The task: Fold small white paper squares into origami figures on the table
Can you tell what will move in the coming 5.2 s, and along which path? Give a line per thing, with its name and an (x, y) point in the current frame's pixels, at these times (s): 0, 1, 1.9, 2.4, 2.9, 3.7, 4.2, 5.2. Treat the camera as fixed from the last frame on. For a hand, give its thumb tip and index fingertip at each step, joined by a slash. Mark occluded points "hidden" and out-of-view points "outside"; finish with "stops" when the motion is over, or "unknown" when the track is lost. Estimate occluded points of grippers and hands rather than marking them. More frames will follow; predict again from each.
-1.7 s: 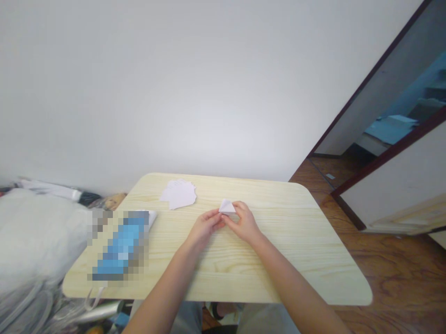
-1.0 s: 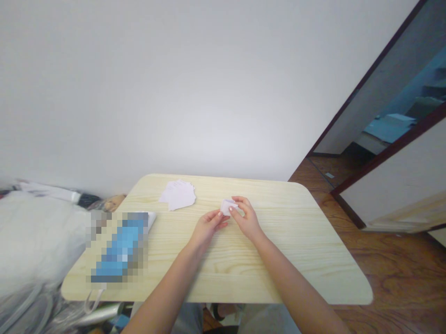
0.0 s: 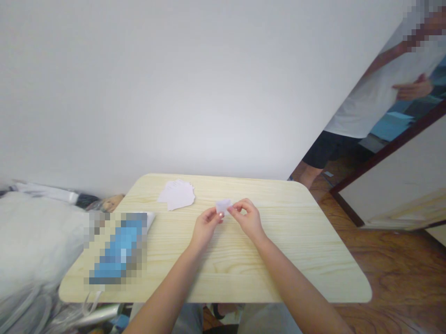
small folded white paper: (224, 207) (226, 214) (227, 216) (227, 217) (227, 215) (223, 209) (228, 214) (223, 214)
left hand: (224, 214)/(224, 209) (227, 217)/(229, 216) (229, 220)/(229, 222) (223, 212)/(223, 217) (228, 220)/(224, 225) (225, 215)/(222, 219) (228, 218)/(224, 222) (218, 214)/(219, 216)
right hand: (230, 208)/(233, 209) (229, 210)/(230, 207) (228, 211)/(228, 211) (227, 211)/(227, 210) (229, 210)/(228, 209) (225, 214)/(227, 220) (226, 214)/(226, 213) (229, 214)/(228, 214)

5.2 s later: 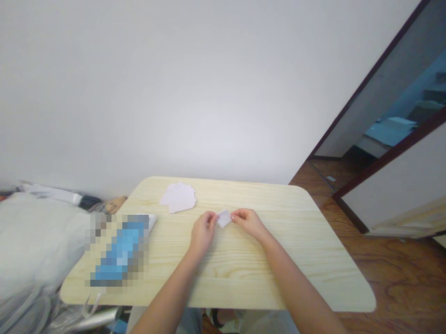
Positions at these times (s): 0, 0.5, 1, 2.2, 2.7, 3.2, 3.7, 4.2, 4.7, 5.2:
small folded white paper: (224, 218) (227, 223) (228, 225) (231, 216) (225, 218) (224, 217) (224, 220) (227, 220) (228, 230) (229, 231)
left hand: (219, 217)/(219, 220) (223, 220)/(224, 221) (222, 219)/(224, 222) (227, 222)/(225, 215) (221, 215)/(220, 213) (221, 215)/(221, 217) (218, 214)/(221, 219) (220, 216)/(221, 209) (222, 225)/(222, 224) (227, 242)/(229, 237)
right hand: (230, 218)/(229, 217) (230, 216)/(228, 217) (231, 217)/(230, 212) (235, 208)/(236, 209) (229, 216)/(231, 211) (229, 215)/(232, 215) (231, 217)/(227, 218) (233, 216)/(230, 213) (232, 223)/(230, 223) (233, 225)/(229, 226)

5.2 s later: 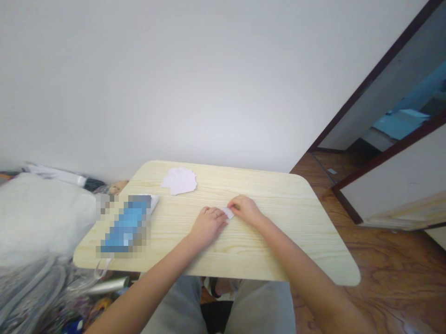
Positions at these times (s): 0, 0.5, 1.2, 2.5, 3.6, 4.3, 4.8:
left hand: (226, 223)/(227, 219) (226, 229)/(228, 218) (225, 229)/(227, 217) (223, 231)/(227, 215) (216, 218)/(226, 212) (223, 213)/(229, 214) (221, 213)/(226, 210)
right hand: (231, 208)/(228, 209) (232, 211)/(229, 211) (234, 213)/(229, 212) (244, 215)/(236, 207) (233, 212)/(224, 206) (232, 215)/(227, 213) (229, 210)/(228, 210)

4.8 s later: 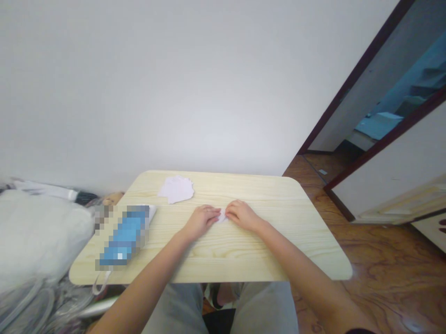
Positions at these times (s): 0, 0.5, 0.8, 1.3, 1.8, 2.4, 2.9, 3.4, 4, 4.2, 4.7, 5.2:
left hand: (219, 219)/(224, 215) (220, 219)/(223, 214) (220, 219)/(223, 215) (221, 219)/(224, 216) (222, 225)/(224, 219) (222, 223)/(224, 218) (219, 208)/(221, 212) (223, 220)/(225, 215) (225, 224)/(228, 211) stops
right hand: (227, 215)/(226, 215) (226, 213)/(228, 214) (227, 213)/(228, 214) (226, 212)/(227, 214) (227, 211)/(231, 208) (226, 209)/(227, 207) (225, 215)/(227, 215) (230, 214)/(232, 215) (230, 210)/(232, 208) (230, 210)/(230, 206) (229, 214)/(226, 213) (229, 216)/(224, 215)

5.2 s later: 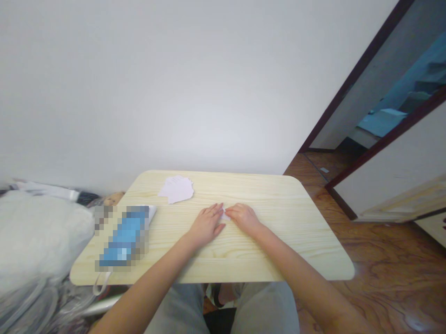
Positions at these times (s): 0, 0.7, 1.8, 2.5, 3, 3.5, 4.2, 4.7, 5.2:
left hand: (224, 225)/(225, 212) (224, 225)/(226, 212) (224, 225)/(227, 211) (220, 223)/(229, 207) (220, 220)/(229, 209) (222, 219)/(231, 209) (216, 223)/(219, 221) (218, 220)/(223, 218) (219, 220)/(224, 216)
right hand: (229, 216)/(224, 215) (230, 216)/(225, 215) (231, 215)/(227, 213) (233, 215)/(227, 214) (237, 216)/(231, 213) (238, 218)/(231, 215) (226, 224)/(224, 222) (225, 218)/(226, 217) (225, 214)/(228, 215)

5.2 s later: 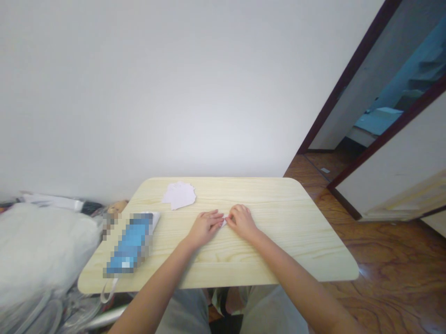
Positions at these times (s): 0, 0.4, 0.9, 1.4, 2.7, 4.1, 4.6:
small folded white paper: (224, 222) (225, 222) (225, 220) (225, 221) (226, 220) (228, 212) (228, 215)
left hand: (222, 223)/(227, 220) (223, 225)/(227, 220) (222, 225)/(227, 221) (221, 225)/(228, 220) (223, 226)/(228, 221) (225, 212)/(226, 209) (223, 213)/(223, 213)
right hand: (227, 218)/(230, 218) (228, 219)/(231, 219) (227, 218)/(230, 219) (227, 219)/(230, 219) (229, 217)/(232, 214) (233, 209)/(232, 212) (226, 217)/(225, 216)

